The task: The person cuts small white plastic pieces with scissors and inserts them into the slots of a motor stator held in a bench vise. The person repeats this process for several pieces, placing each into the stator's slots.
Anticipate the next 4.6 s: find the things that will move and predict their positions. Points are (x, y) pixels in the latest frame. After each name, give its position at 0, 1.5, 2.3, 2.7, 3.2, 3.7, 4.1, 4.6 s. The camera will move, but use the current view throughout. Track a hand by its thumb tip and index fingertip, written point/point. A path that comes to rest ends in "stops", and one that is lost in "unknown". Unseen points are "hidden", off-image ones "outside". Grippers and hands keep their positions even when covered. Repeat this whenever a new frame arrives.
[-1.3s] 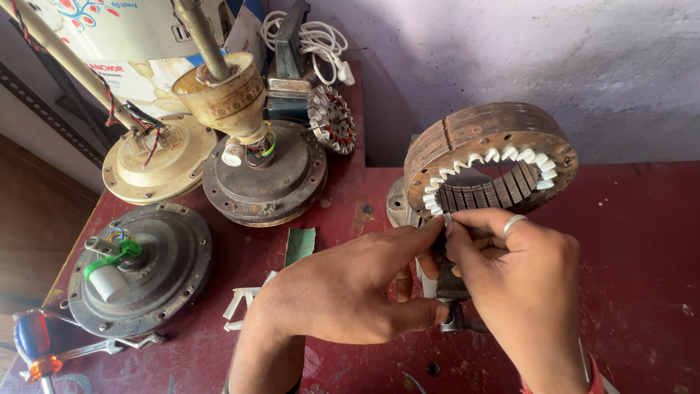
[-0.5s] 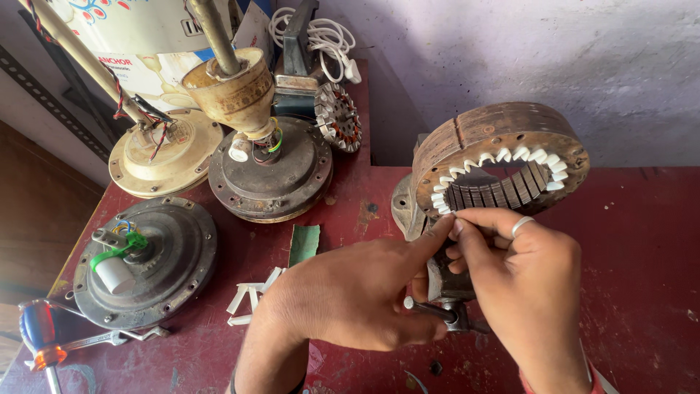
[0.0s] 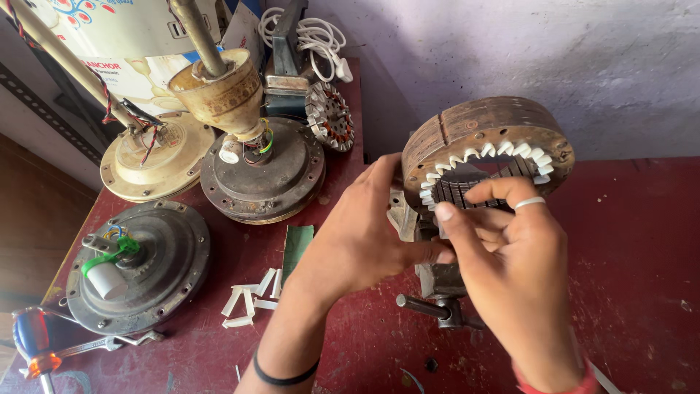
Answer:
left hand: (451, 260)/(415, 162) (442, 224)/(431, 166) (450, 226)/(441, 174) stops
right hand: (445, 214)/(462, 204) (483, 217)/(481, 207) (596, 177)/(620, 154) (523, 191)/(539, 126) (533, 185)/(554, 121) (538, 182)/(559, 122) (503, 196)/(519, 157) (499, 199)/(509, 163)

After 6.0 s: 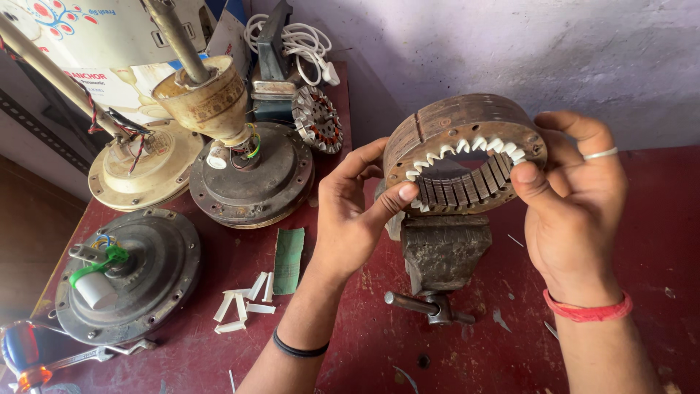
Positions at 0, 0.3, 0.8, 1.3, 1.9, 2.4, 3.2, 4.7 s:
left hand: (417, 190)/(399, 141) (420, 190)/(399, 134) (422, 179)/(403, 125) (424, 178)/(404, 127) (423, 179)/(404, 128) (426, 183)/(407, 131) (430, 177)/(400, 118) (427, 214)/(413, 149)
right hand: (515, 163)/(546, 122) (518, 161)/(554, 106) (512, 155)/(552, 94) (515, 144)/(557, 81) (504, 152)/(562, 62) (481, 149)/(537, 68) (455, 148)/(516, 82) (508, 174)/(519, 109)

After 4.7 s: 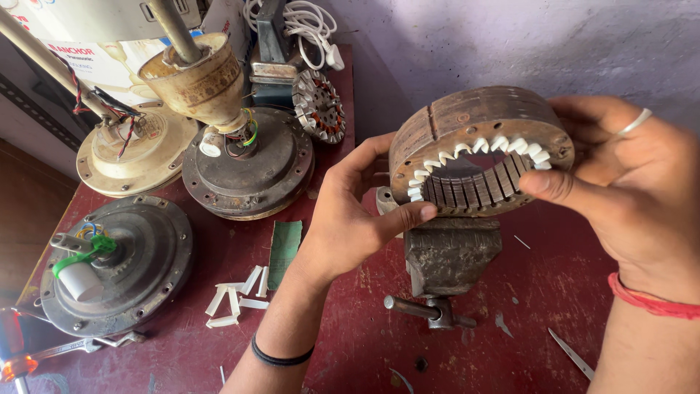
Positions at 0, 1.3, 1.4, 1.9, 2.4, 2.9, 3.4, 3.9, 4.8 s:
small folded white plastic piece: hidden hidden hidden hidden hidden hidden (219, 307) (320, 342) (347, 351)
left hand: (434, 215)/(421, 145) (440, 209)/(433, 158) (437, 204)/(429, 155) (441, 206)/(431, 158) (313, 300)/(299, 250) (243, 327)/(228, 289) (254, 317)/(255, 304) (313, 346)/(311, 343) (350, 350)/(350, 338)
right hand: (525, 176)/(540, 104) (520, 208)/(529, 175) (494, 259)/(507, 238) (480, 282)/(478, 280) (481, 278)/(482, 275) (478, 285)/(479, 282) (480, 302)/(478, 298) (473, 380)/(465, 369) (362, 353)/(362, 331)

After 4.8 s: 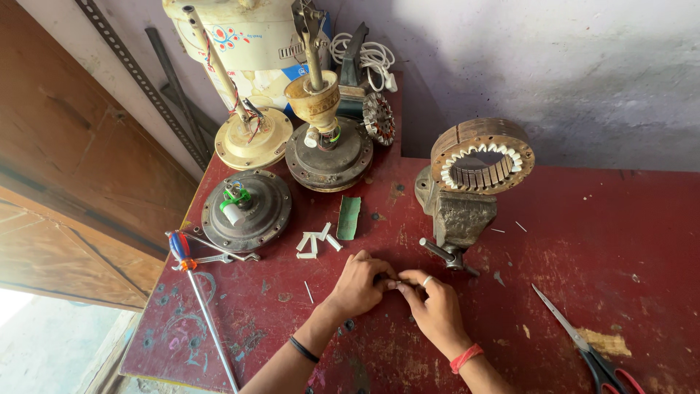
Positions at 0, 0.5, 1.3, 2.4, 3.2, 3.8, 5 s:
red and black scissors: (583, 346) (583, 346) (576, 344) (465, 300) (470, 292) stops
left hand: (394, 284)/(394, 278) (382, 280)/(382, 266) (388, 275)/(384, 266) (385, 278)/(396, 273) stops
right hand: (401, 286)/(402, 274) (395, 277)/(407, 268) (548, 321)/(555, 305) (428, 296)/(416, 282) (427, 290)/(415, 277) stops

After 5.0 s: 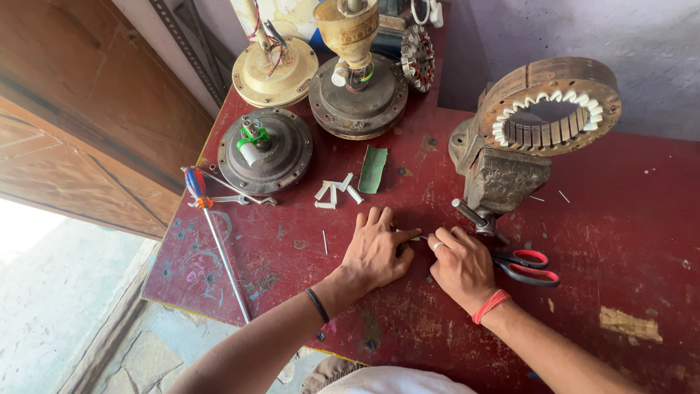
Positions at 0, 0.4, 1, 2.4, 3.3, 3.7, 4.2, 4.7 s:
red and black scissors: (492, 258) (492, 254) (491, 255) (495, 256) (494, 285) (492, 282) (488, 274) (483, 279)
left hand: (408, 252)/(417, 230) (407, 253)/(416, 230) (409, 250)/(418, 231) (411, 243)/(420, 227) (409, 268)/(417, 246) (410, 270)/(415, 244) (411, 268)/(415, 242) (412, 267)/(414, 249)
right hand: (443, 254)/(434, 236) (444, 252)/(434, 236) (443, 254)/(433, 239) (431, 249)/(437, 247) (435, 247)/(437, 243) (428, 245)/(437, 248) stops

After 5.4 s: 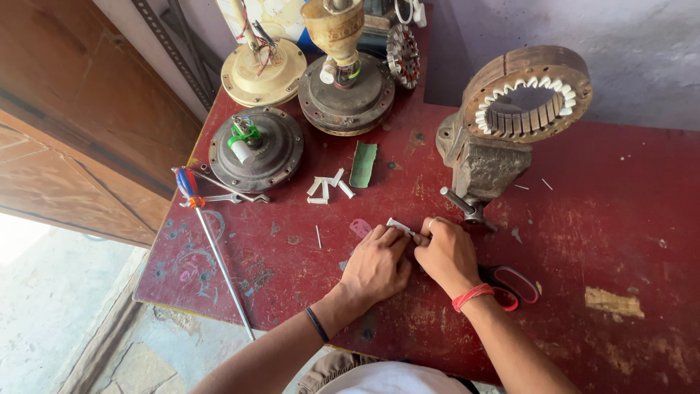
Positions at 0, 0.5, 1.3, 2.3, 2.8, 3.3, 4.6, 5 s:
red and black scissors: (477, 271) (470, 268) (476, 282) (469, 269) (478, 278) (484, 280) (485, 260) (479, 253)
left hand: (405, 260)/(406, 235) (404, 255)/(404, 240) (391, 248)/(400, 216) (396, 254)/(403, 230) (401, 236)/(394, 217) (391, 237)/(409, 201) (416, 227)/(402, 215) (415, 223)/(401, 211)
right hand: (418, 237)/(426, 241) (414, 236)/(421, 236) (425, 247)/(421, 239) (427, 261)/(417, 242) (433, 254)/(427, 237) (440, 246)/(437, 234) stops

